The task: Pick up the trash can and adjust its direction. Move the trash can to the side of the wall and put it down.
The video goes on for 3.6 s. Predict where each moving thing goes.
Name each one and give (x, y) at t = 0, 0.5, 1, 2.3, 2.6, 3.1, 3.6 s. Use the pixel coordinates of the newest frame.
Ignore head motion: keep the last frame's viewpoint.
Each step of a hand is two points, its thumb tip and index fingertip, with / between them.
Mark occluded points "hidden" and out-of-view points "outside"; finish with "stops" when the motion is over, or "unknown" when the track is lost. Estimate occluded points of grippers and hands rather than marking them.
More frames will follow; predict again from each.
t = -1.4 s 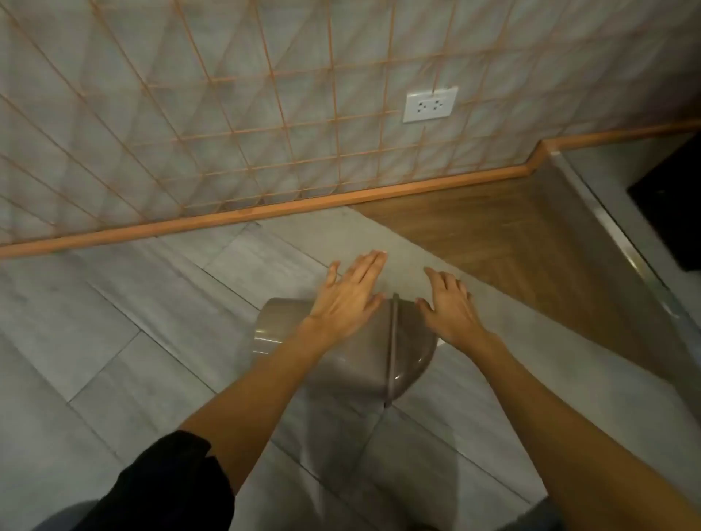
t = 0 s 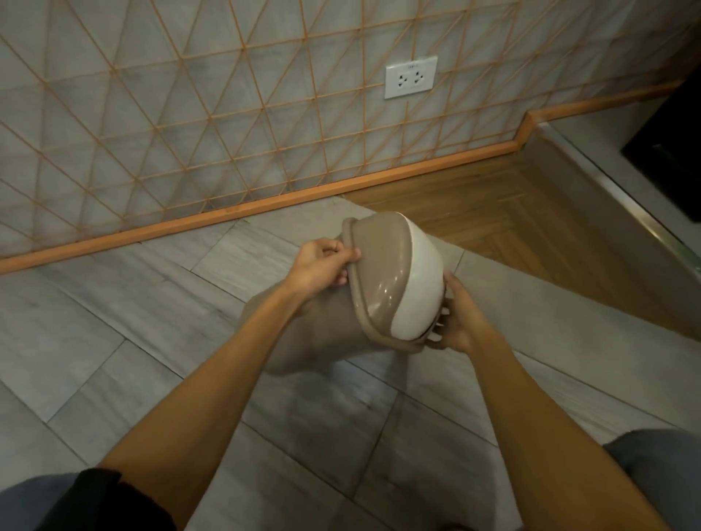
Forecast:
brown trash can with white swing lid: (350, 301) (348, 280) (334, 282) (336, 240) (333, 205) (334, 178) (334, 165)
left hand: (358, 253)/(350, 258) (290, 236)/(289, 244) (266, 263)/(273, 260) (337, 266)/(284, 234) (334, 224)/(286, 193) (331, 185)/(291, 158) (328, 168)/(290, 142)
right hand: (441, 269)/(419, 296) (401, 230)/(405, 239) (375, 233)/(386, 230) (377, 266)/(390, 214) (373, 223)/(385, 178) (367, 187)/(375, 152) (366, 165)/(378, 142)

